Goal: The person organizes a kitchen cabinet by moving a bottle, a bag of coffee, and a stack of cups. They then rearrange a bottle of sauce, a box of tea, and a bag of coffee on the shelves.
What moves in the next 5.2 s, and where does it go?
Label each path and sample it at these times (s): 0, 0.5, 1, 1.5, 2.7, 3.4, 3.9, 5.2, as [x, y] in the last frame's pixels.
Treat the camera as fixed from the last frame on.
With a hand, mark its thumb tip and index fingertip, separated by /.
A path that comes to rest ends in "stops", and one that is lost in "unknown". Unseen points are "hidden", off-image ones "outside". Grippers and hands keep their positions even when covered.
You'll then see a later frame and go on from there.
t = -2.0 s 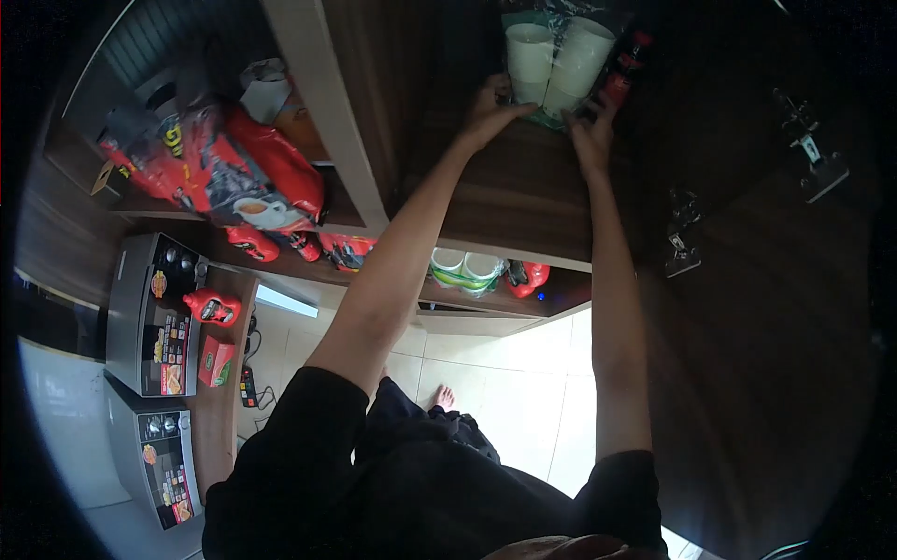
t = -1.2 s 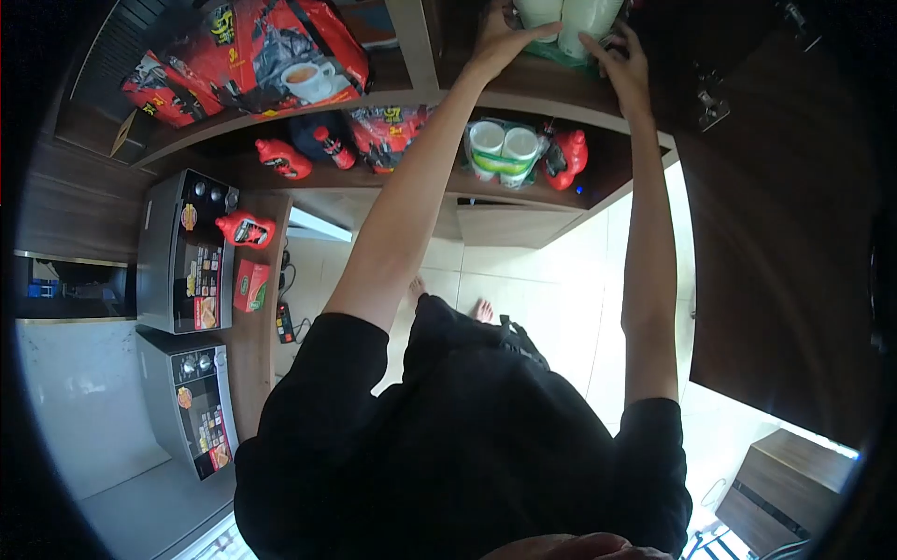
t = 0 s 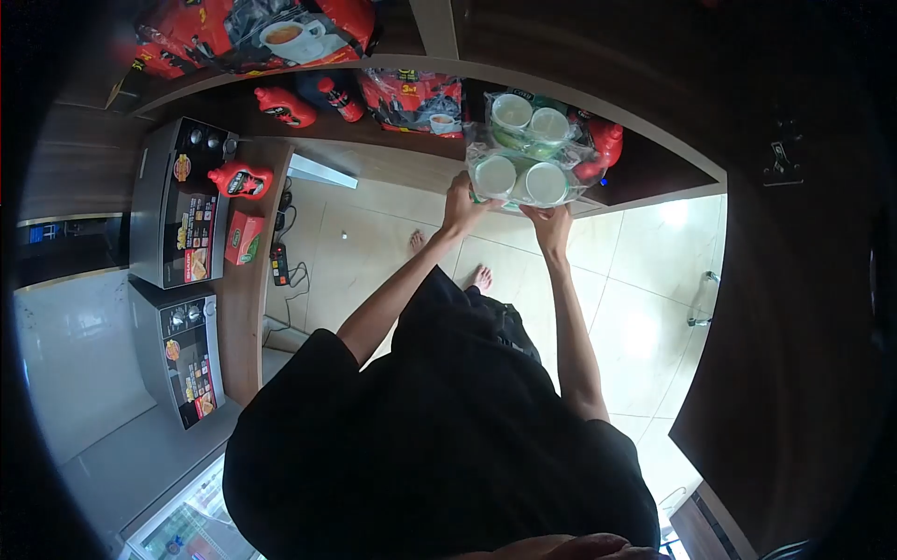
plastic pack of white cups: [519, 181] [520, 150] [524, 137] stops
left hand: [503, 203]/[486, 178] [504, 171]/[499, 158] [503, 168]/[478, 138] [534, 212]/[531, 192] outside outside outside outside
right hand: [523, 208]/[540, 190] [528, 179]/[548, 159] [536, 174]/[558, 153] [569, 226]/[578, 206] [682, 0]/outside outside outside outside

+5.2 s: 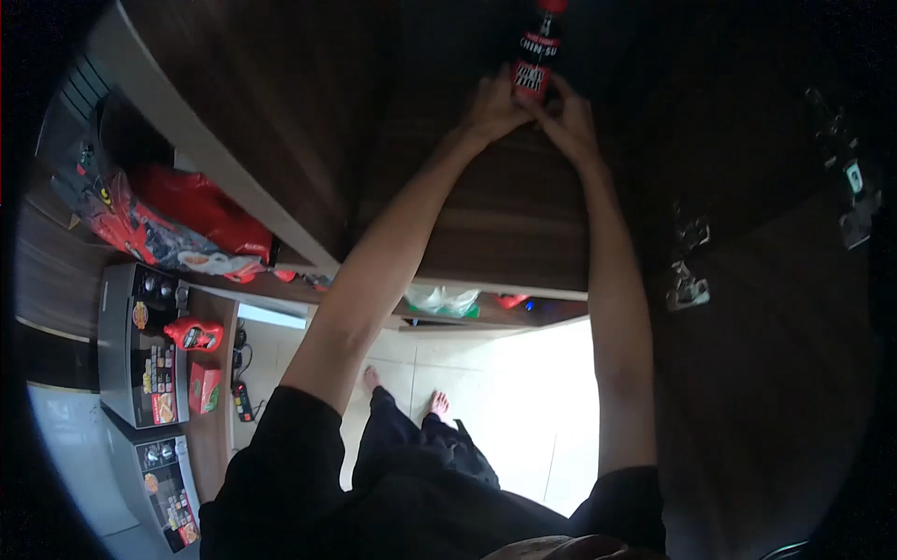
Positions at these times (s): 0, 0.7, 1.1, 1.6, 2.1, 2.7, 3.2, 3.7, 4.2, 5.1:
dark sauce bottle with red cap: [537, 53] [535, 437] [514, 335] [494, 299] stops
wooden cabinet door: [764, 392] [764, 392] [764, 392] [764, 392] [764, 392] [780, 439] [777, 455] [674, 529] [636, 554] [636, 554]
left hand: [542, 113]/[517, 76] [485, 415]/[504, 377] [450, 434]/[441, 417] [405, 408]/[396, 398] [422, 412]/[415, 402] [391, 416]/[385, 412] [395, 452]/[393, 445] [301, 471]/[298, 467] [391, 475]/[390, 470] [457, 552]/[460, 545]
right hand: [516, 100]/[538, 78] [479, 412]/[524, 385] [488, 338]/[511, 328] [475, 310]/[501, 295] [514, 366]/[517, 360] [645, 518]/[653, 489] [584, 548]/[596, 531] [400, 525]/[454, 534] [424, 518]/[428, 506] [425, 526]/[430, 516]

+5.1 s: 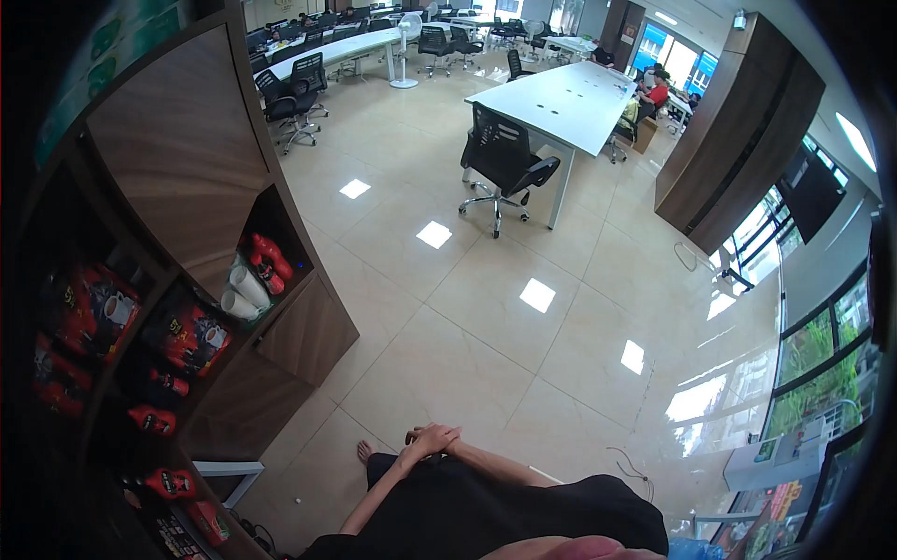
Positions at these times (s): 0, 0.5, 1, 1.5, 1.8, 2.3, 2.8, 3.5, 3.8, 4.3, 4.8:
left hand: [456, 434]/[456, 431] [459, 431]/[461, 430] [472, 436]/[471, 435] [448, 431]/[446, 435] [445, 432]/[441, 433] [469, 438]/[466, 438] [467, 439]/[465, 443] [468, 439]/[462, 442] [471, 441]/[466, 444] [465, 440]/[464, 440] [437, 425]/[433, 427]
right hand: [416, 448]/[408, 438] [419, 442]/[414, 433] [426, 444]/[422, 434] [413, 452]/[405, 445] [399, 449]/[394, 445] [424, 439]/[419, 431] [426, 441]/[422, 430] [425, 445]/[420, 436] [427, 446]/[421, 435] [422, 441]/[417, 429] [400, 430]/[397, 418]

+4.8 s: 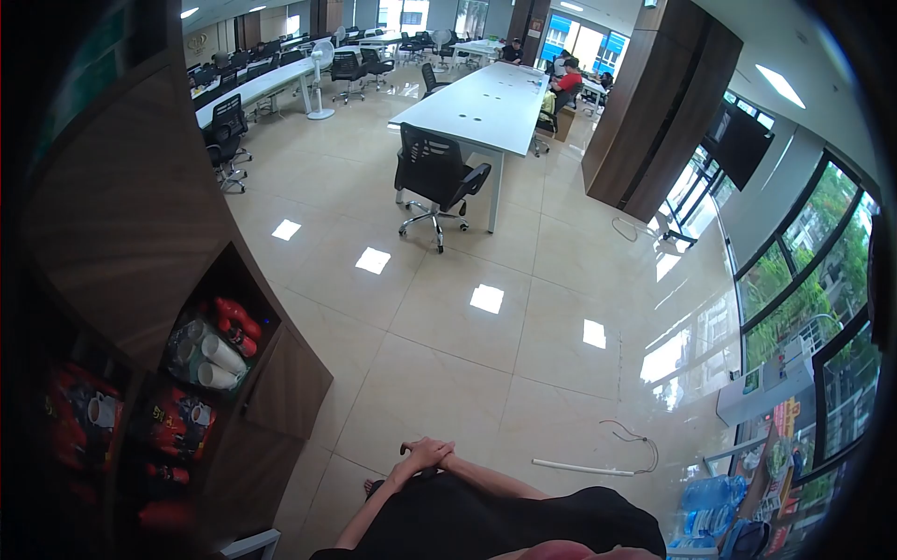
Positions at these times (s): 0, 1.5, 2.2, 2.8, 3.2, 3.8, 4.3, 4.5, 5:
left hand: [452, 445]/[446, 448] [369, 465]/[372, 465] [123, 277]/[99, 270] [110, 263]/[89, 252] unknown
right hand: [412, 461]/[406, 450] [346, 476]/[340, 470] [358, 423]/[356, 414] [394, 400]/[394, 394] [393, 395]/[393, 388] [420, 407]/[421, 402] [404, 409]/[405, 402] [411, 409]/[412, 402] [415, 408]/[416, 401]

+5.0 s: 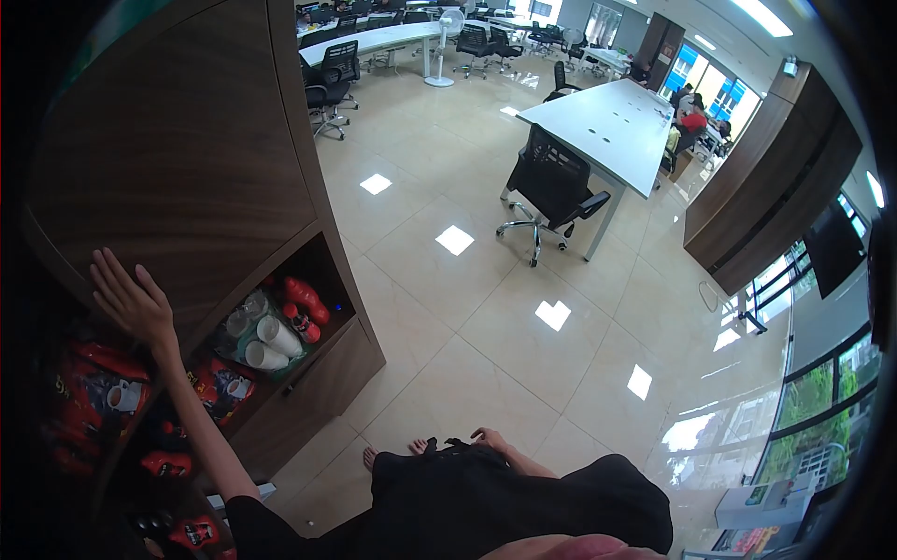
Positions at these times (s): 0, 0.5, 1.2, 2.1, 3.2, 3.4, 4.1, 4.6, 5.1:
wooden cabinet door: [175, 175] [211, 175] [217, 152] [209, 153] [203, 173] [208, 182] [375, 134] [414, 162] [414, 162]
left hand: [132, 264]/[105, 244] [136, 269]/[106, 253] [139, 270]/[109, 253] [141, 293]/[100, 296] [200, 371]/[164, 378] [226, 400]/[196, 402] [441, 444]/[381, 413] [512, 473]/[512, 457] [479, 457]/[473, 446]
right hand: [469, 444]/[471, 435] [468, 438]/[466, 431] [454, 432]/[451, 428] [456, 431]/[457, 423] [471, 442]/[466, 436] [465, 438]/[461, 432] [454, 433]/[452, 427] stops

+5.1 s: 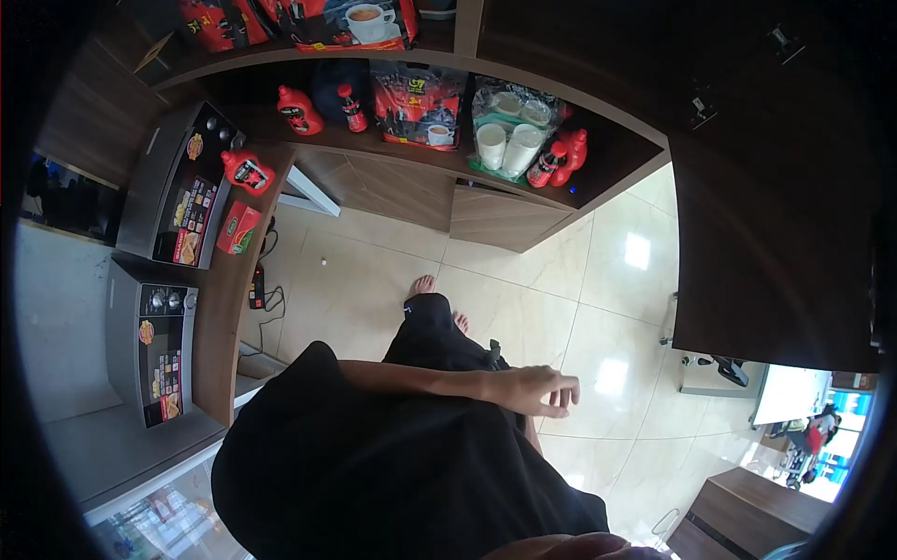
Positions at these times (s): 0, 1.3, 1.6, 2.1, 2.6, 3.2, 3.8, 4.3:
dark sauce bottle with red cap: [545, 165] [543, 159] [560, 165] [603, 53] [575, 5] outside outside hidden
left hand: [565, 414]/[570, 401] [531, 260]/[532, 250] [528, 212]/[529, 182] [589, 101]/[576, 70] [577, 34]/[557, 15] [549, 21]/[543, 8] [553, 41]/[544, 21] [538, 81]/[537, 60]
right hand: [511, 361]/[514, 356] [552, 154]/[562, 143] [573, 168]/[589, 152] [623, 51]/[665, 35] [570, 48]/[585, 24] [548, 28]/[557, 21] [547, 35]/[545, 18] [555, 164]/[586, 157]

